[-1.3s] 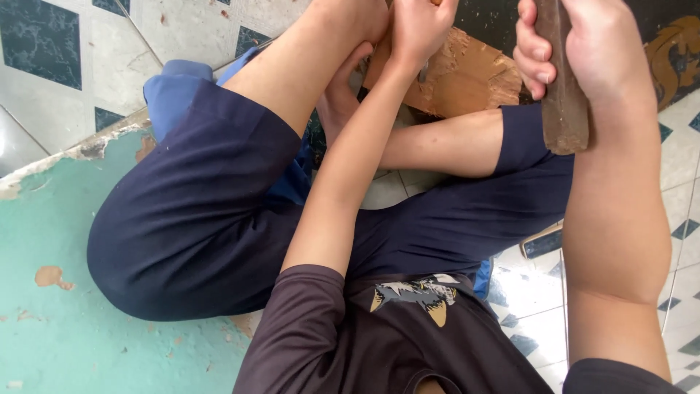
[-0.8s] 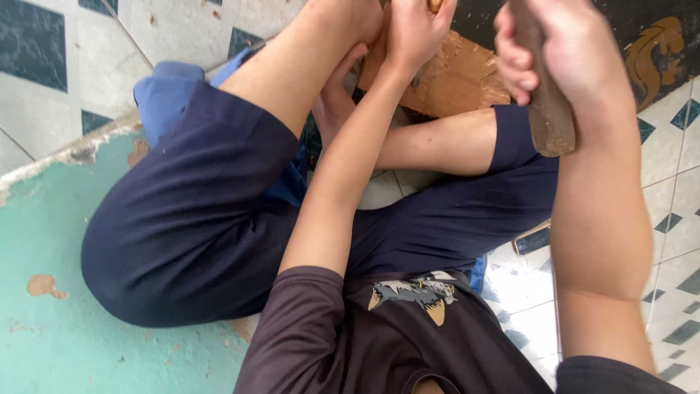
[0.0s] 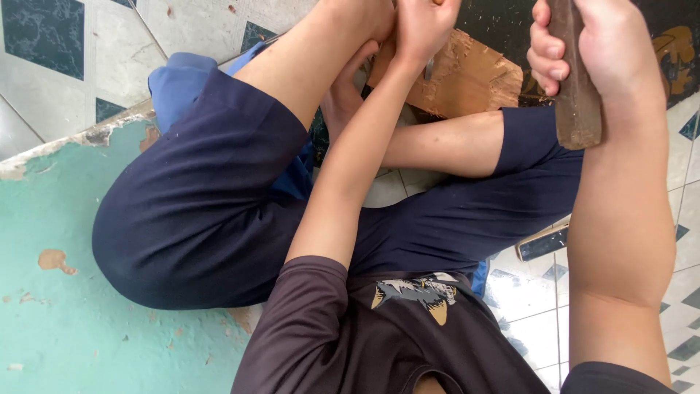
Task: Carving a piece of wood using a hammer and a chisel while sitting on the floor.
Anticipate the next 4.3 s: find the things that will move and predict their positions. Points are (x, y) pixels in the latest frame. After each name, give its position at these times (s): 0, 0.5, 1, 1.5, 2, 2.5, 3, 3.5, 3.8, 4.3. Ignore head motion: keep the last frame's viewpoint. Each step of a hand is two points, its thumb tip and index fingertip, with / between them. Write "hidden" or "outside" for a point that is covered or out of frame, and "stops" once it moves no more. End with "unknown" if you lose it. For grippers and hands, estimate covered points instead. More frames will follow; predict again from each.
dark wooden mallet: (572, 72) (551, 70) (550, 75) (558, 76) (563, 72) (550, 70) (554, 68) (546, 64) (560, 70) (563, 67)
left hand: outside/(434, 18) outside/(438, 11) outside/(433, 11) (462, 4)/(434, 19) outside/(427, 5) outside/(428, 12) outside/(431, 10) (464, 7)/(439, 17) outside/(429, 11) (457, 0)/(433, 10)
right hand: outside/(539, 21) outside/(521, 28) outside/(523, 34) outside/(527, 36) outside/(532, 25) outside/(523, 38) outside/(521, 43) outside/(511, 42) outside/(533, 31) outside/(530, 32)

